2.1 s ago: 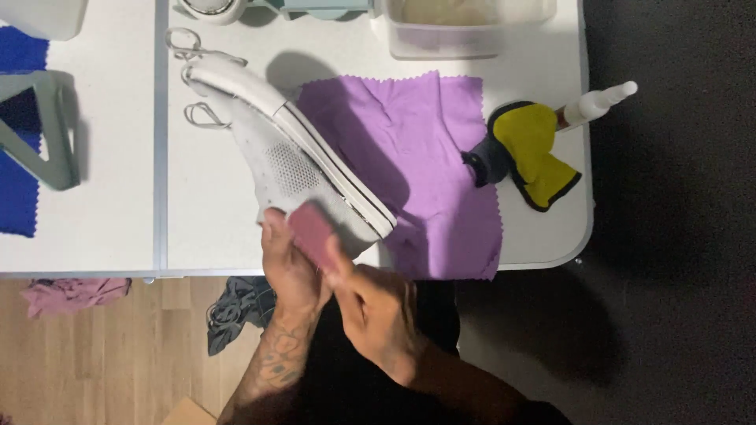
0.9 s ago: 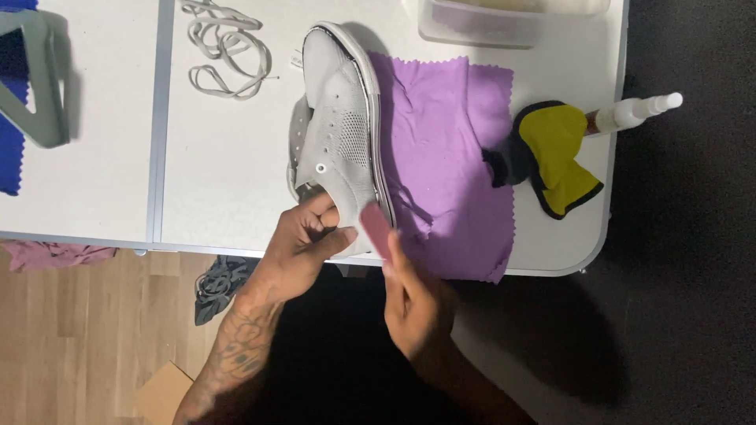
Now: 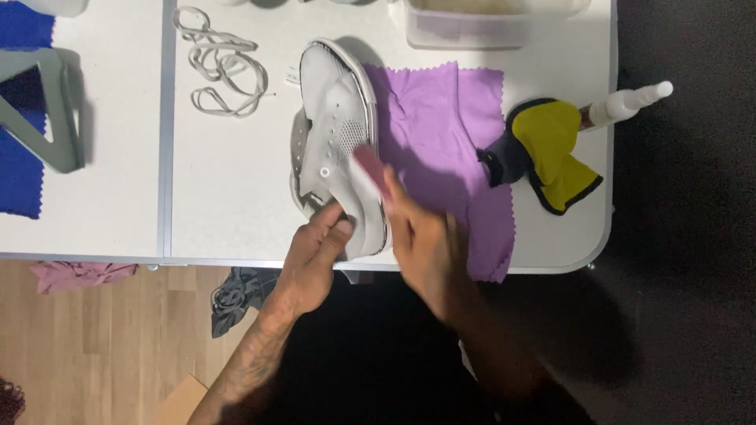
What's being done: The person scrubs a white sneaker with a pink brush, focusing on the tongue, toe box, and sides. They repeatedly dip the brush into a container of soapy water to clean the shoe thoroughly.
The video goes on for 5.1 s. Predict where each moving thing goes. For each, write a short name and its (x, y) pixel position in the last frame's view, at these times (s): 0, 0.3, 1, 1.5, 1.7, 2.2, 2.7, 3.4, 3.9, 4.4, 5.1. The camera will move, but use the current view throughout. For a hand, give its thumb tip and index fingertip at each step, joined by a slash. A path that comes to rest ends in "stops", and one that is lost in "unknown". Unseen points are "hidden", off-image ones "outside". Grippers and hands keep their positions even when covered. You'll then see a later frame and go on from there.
white unlaced sneaker: (339, 144) (335, 136) (332, 145) (346, 131) (357, 131) (356, 133) (364, 144) (393, 146) (392, 151) (297, 150) (287, 158)
pink scrub brush: (371, 171) (382, 212) (337, 139) (375, 238) (372, 156) (363, 243) (398, 79) (465, 74) (432, 137) (412, 175) outside
left hand: (349, 218)/(367, 198) (370, 238)/(373, 192) (361, 248)/(355, 170) (365, 241)/(376, 177) (361, 242)/(367, 176) (356, 248)/(361, 169) (366, 240)/(373, 172) (424, 235)/(425, 185) (355, 201)/(362, 175) (245, 155)/(267, 149) (277, 206)/(238, 197)
right hand: (391, 212)/(384, 178) (397, 251)/(394, 214) (369, 184)/(353, 144) (397, 262)/(394, 245) (396, 195)/(389, 160) (384, 270)/(378, 240) (408, 170)/(400, 134) (475, 124)/(476, 82) (408, 190)/(441, 144) (404, 216)/(405, 197) outside

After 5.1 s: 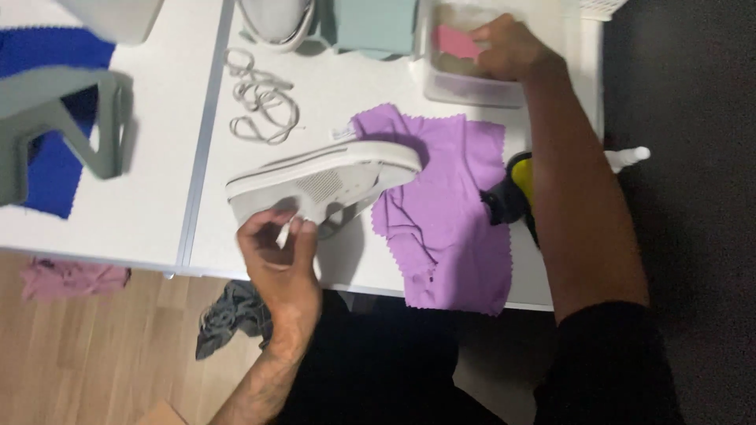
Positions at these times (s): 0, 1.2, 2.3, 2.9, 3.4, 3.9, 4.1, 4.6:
white unlaced sneaker: (321, 184) (317, 206) (315, 212) (317, 209) (311, 198) (315, 200) (317, 195) (318, 202)
pink scrub brush: (458, 44) (388, 183) (327, 213) (343, 204) (350, 179) (321, 219) (335, 205) (374, 185)
left hand: (307, 226)/(275, 215) (344, 221)/(355, 229) (347, 229)/(347, 225) (348, 252)/(353, 255) (276, 252)/(311, 227) (283, 242)/(301, 205) (291, 246)/(304, 200) (290, 245)/(304, 196)
right hand: (483, 64)/(473, 36) (407, 221)/(402, 191) (349, 221)/(335, 214) (333, 225)/(355, 206) (363, 208)/(353, 187) (349, 230)/(328, 215) (362, 232)/(349, 207) (367, 224)/(359, 197)

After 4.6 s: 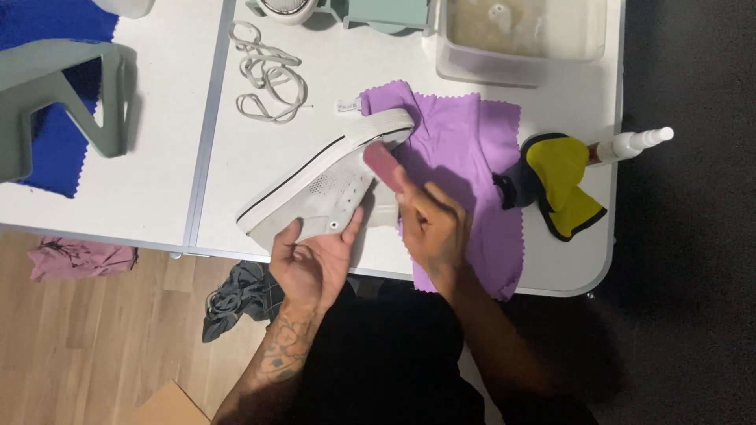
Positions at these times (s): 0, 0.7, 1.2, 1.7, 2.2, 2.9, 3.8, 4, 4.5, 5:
white unlaced sneaker: (324, 185) (330, 176) (329, 192) (333, 195) (330, 193) (309, 227) (320, 246) (325, 239) (322, 228) (326, 220)
pink scrub brush: (383, 166) (346, 202) (342, 205) (375, 182) (347, 220) (378, 215) (403, 219) (299, 266) (323, 248) (441, 192)
left hand: (296, 229)/(309, 179) (293, 229)/(326, 239) (326, 221)/(344, 197) (345, 222)/(366, 229) (352, 241)/(362, 256) (337, 260)/(334, 277) (333, 267)/(356, 270) (327, 279)/(344, 262) (345, 264)/(361, 259) (304, 215)/(324, 217)
right hand: (375, 208)/(366, 179) (365, 233)/(356, 207) (367, 223)/(351, 204) (384, 216)/(376, 197) (379, 236)/(372, 219) (397, 230)/(387, 219) (415, 236)/(414, 217) (335, 284)/(339, 253) (361, 265)/(352, 249) (451, 222)/(456, 196)

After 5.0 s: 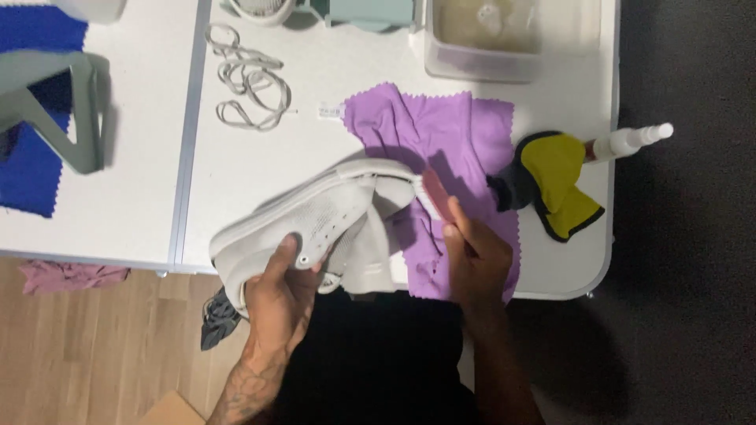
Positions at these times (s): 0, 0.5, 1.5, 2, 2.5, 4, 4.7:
white unlaced sneaker: (314, 230) (290, 248) (283, 255) (314, 196) (351, 201) (369, 202) (383, 207)
pink scrub brush: (433, 196) (445, 208) (413, 186) (396, 256) (401, 242) (392, 107) (420, 99)
left hand: (290, 226)/(313, 227) (308, 263)/(318, 237) (283, 284)/(270, 294) (295, 232)/(312, 189) (319, 211)/(340, 180) (352, 202)/(367, 179) (392, 209)/(408, 183)
right hand: (445, 227)/(449, 200) (455, 239)/(458, 215) (419, 253)/(435, 203) (347, 308)/(408, 269) (419, 279)/(412, 260) (415, 169)/(407, 135) (438, 142)/(439, 100)

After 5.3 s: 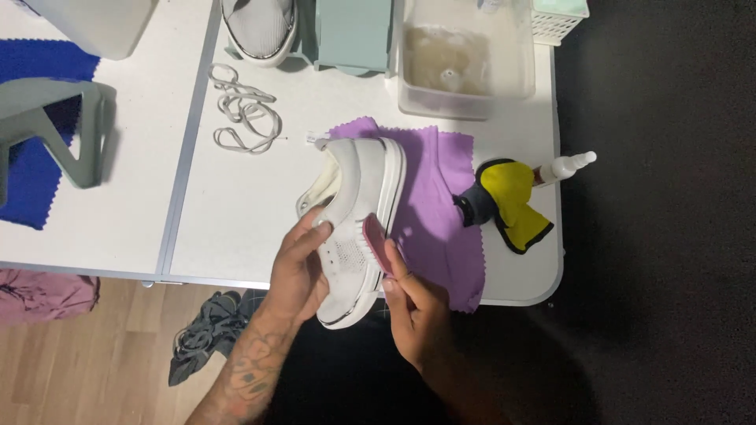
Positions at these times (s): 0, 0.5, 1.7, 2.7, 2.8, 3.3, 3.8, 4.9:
white unlaced sneaker: (357, 224) (341, 232) (358, 255) (353, 250) (358, 248) (360, 252) (355, 242) (339, 241)
pink scrub brush: (373, 242) (346, 267) (345, 233) (357, 165) (352, 203) (361, 173) (359, 144) (504, 134)
left hand: (330, 226)/(346, 204) (352, 184)/(355, 194) (335, 200)/(346, 185) (336, 194)/(351, 183) (336, 200)/(348, 191) (340, 194)/(354, 188) (337, 189)/(355, 182) (335, 180)/(314, 191)
right hand: (390, 283)/(389, 246) (374, 292)/(367, 255) (364, 251)/(355, 221) (365, 179)/(366, 155) (366, 217)/(364, 186) (378, 202)/(370, 174) (374, 173)/(372, 159) (494, 171)/(505, 138)

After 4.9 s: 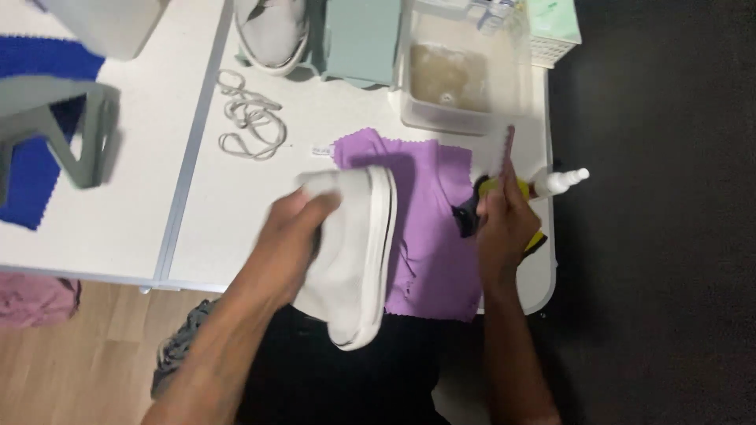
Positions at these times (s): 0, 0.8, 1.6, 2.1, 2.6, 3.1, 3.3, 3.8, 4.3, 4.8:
white unlaced sneaker: (347, 250) (291, 223) (316, 215) (332, 208) (337, 211) (338, 227) (349, 224) (335, 214) (347, 221) (324, 223)
pink scrub brush: (506, 151) (456, 65) (320, 265) (366, 242) (358, 274) (379, 257) (396, 247) (410, 239) (401, 257) (372, 227)
left hand: (348, 190)/(323, 200) (318, 268)/(334, 235) (234, 223)/(316, 198) (280, 226)/(334, 200) (273, 221)/(333, 181) (303, 247)/(344, 266) (336, 260)/(353, 285) (320, 246)/(316, 271) (381, 264)/(358, 284) (390, 279)/(367, 282)
right hand: (496, 187)/(506, 155) (469, 72)/(476, 75) (360, 273)/(353, 257) (393, 270)/(392, 250) (384, 291)/(382, 277) (406, 275)/(403, 259) (418, 275)/(421, 254) (432, 269)/(434, 253) (425, 284)/(423, 269) (405, 264)/(386, 248)

